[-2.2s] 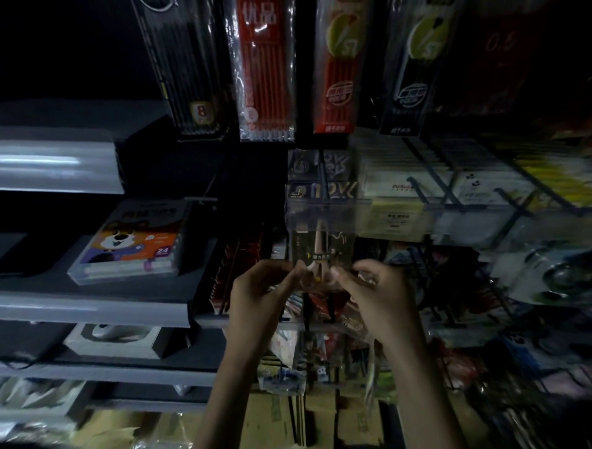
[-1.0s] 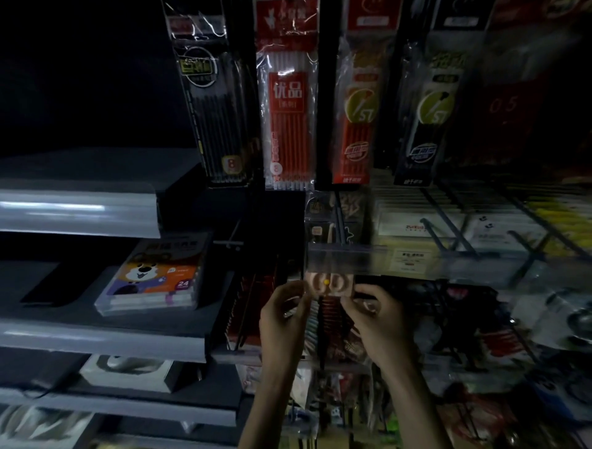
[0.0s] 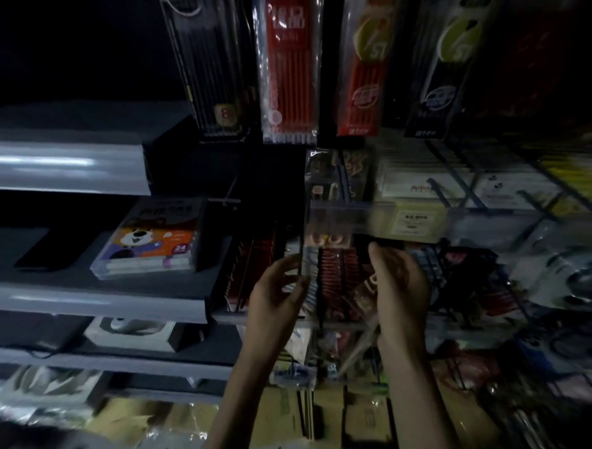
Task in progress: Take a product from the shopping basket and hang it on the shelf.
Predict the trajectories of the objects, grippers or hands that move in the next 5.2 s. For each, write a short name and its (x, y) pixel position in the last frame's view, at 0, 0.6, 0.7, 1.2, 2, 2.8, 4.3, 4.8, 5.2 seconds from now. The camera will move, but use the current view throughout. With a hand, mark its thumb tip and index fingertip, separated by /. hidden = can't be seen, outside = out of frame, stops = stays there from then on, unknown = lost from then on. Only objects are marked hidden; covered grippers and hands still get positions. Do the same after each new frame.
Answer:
pink scissors pack: (364, 317) (338, 335) (330, 338) (342, 320) (354, 277) (344, 250) (337, 245) (336, 237) (337, 222)
clear plastic label holder: (350, 218) (350, 218) (350, 218) (350, 218) (350, 217) (348, 190) (347, 214) stops
left hand: (305, 277)/(302, 255) (290, 422)/(299, 392) (279, 414)/(287, 391) (298, 380)/(306, 373) (312, 222)/(325, 228) (304, 225)/(319, 200) (310, 281)/(302, 261) (309, 285)/(307, 276) (314, 262)/(309, 256)
right hand: (376, 243)/(376, 249) (369, 278)/(350, 281) (370, 294)/(348, 290) (343, 315)/(337, 314) (377, 256)/(381, 252) (368, 218)/(363, 219) (360, 267)/(375, 253) (348, 281)/(365, 276) (345, 253)/(359, 255)

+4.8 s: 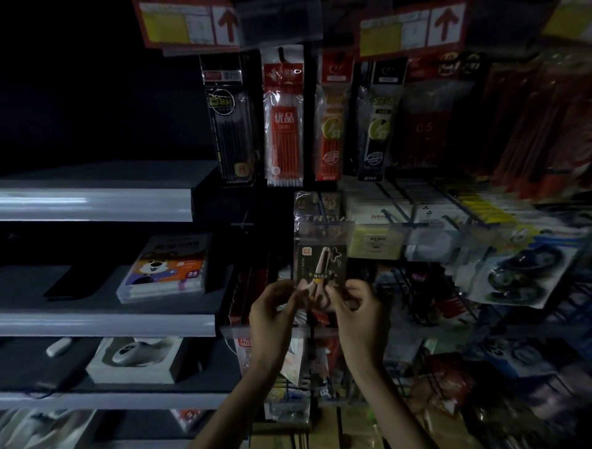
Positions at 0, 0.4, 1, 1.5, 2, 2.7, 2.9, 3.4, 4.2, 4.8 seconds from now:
pink scissors pack: (320, 265) (320, 253) (317, 244) (318, 241) (317, 242) (318, 245) (318, 245) (318, 245) hidden hidden
left hand: (301, 291)/(299, 284) (304, 276)/(300, 272) (300, 274)/(296, 266) (301, 276)/(298, 259) (303, 281)/(298, 266) (302, 291)/(296, 272) (289, 312)/(280, 289) outside unknown
right hand: (330, 286)/(343, 282) (327, 268)/(337, 268) (324, 271)/(330, 264) (324, 274)/(331, 256) (324, 278)/(332, 259) (329, 286)/(343, 262) (314, 306)/(327, 278) outside/(157, 407) outside unknown

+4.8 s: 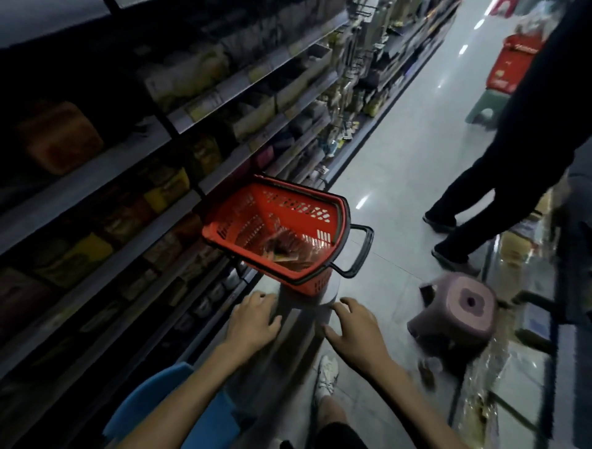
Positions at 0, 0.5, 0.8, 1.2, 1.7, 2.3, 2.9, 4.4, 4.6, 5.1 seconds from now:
pink scissors pack: (278, 246) (278, 246) (278, 246) (278, 246) (267, 251) (277, 235) (280, 228) (306, 233) (305, 240) (289, 218)
purple scissors pack: hidden (286, 241) (286, 241) (286, 241) (286, 241) (286, 241) (286, 241) (279, 236) (270, 227) (277, 199)
left hand: (280, 318)/(274, 299) (280, 272)/(268, 257) (268, 254)/(261, 255) (262, 257)/(255, 262) (258, 260)/(256, 258) (258, 246)/(259, 250) (281, 232)/(281, 231) (270, 251)/(270, 252) (268, 237)/(268, 236) (274, 214)/(273, 202)
right hand: (324, 329)/(330, 312) (311, 273)/(315, 263) (302, 263)/(311, 266) (286, 259)/(290, 260) (262, 256)/(271, 267) (273, 231)/(274, 243) (287, 215)/(287, 224) (301, 219)/(302, 222) (301, 219)/(303, 224) (286, 190)/(283, 191)

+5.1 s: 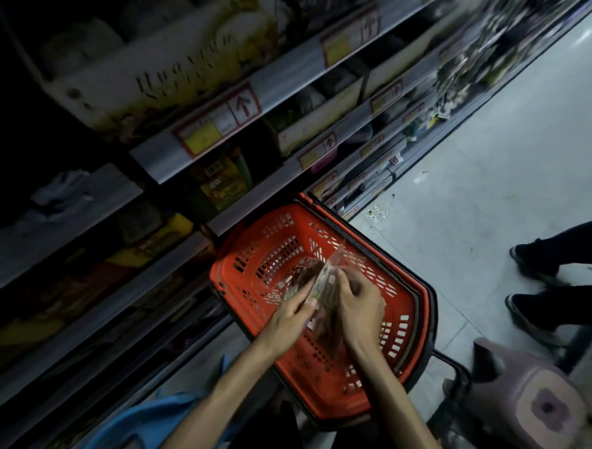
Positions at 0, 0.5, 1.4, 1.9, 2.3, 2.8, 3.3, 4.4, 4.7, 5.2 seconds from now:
pink scissors pack: (335, 315) (344, 326) outside hidden hidden hidden hidden hidden hidden hidden
purple scissors pack: (323, 280) (308, 289) (411, 403) outside hidden hidden hidden hidden hidden hidden
left hand: (313, 300)/(316, 276) (324, 319)/(305, 279) outside/(438, 441) outside unknown
right hand: (342, 271)/(336, 267) (339, 275)/(327, 274) outside unknown

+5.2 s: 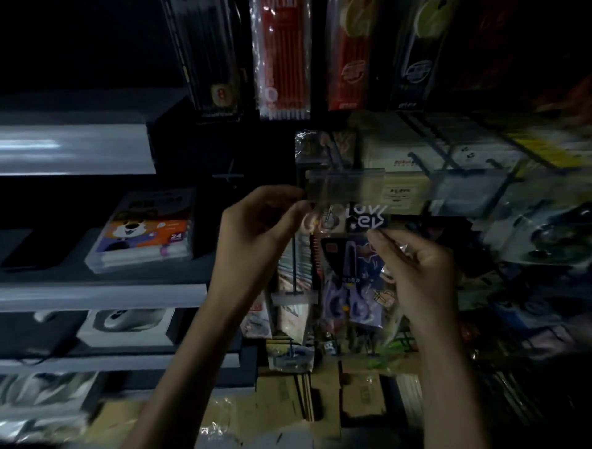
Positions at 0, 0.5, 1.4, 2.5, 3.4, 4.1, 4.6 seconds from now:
pink scissors pack: (392, 305) (391, 299) (374, 266) (378, 291) (374, 316) (360, 291) (359, 289)
purple scissors pack: (352, 267) (347, 262) (338, 232) (336, 239) (328, 215) (325, 200) (323, 193)
clear plastic label holder: (345, 186) (353, 170) (352, 155) (344, 188) stops
left hand: (300, 206)/(302, 198) (307, 197)/(315, 180) (311, 198)/(317, 170) (308, 257)/(310, 246) (310, 254)/(309, 250) (306, 243)/(304, 231) (305, 233)/(302, 217)
right hand: (373, 231)/(372, 230) (370, 220)/(367, 224) (360, 192)/(355, 201) (355, 225)/(353, 222) (341, 247)/(345, 253) (342, 233)/(347, 230) (338, 230)/(340, 226)

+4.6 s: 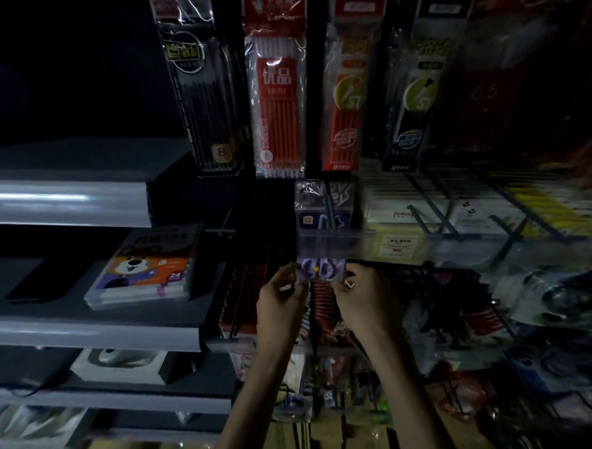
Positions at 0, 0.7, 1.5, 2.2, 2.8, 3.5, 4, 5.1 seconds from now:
pink scissors pack: (356, 343) (365, 349) (302, 387) (347, 354) (349, 325) (324, 292) (327, 288) (327, 282)
clear plastic label holder: (338, 244) (338, 244) (338, 244) (338, 244) (343, 242) (334, 223) (332, 220) (337, 236)
left hand: (303, 278)/(301, 262) (313, 310)/(312, 293) (270, 418)/(285, 410) (304, 301)/(300, 286) (291, 232)/(313, 232) (288, 240)/(310, 228) (287, 241)/(308, 228) (302, 293)/(291, 271)
right hand: (336, 277)/(339, 273) (374, 273)/(370, 279) (349, 323)/(329, 316) (369, 300)/(366, 294) (374, 266)/(376, 262) (344, 242)/(343, 245) (348, 237)/(349, 236) (348, 242)/(351, 242)

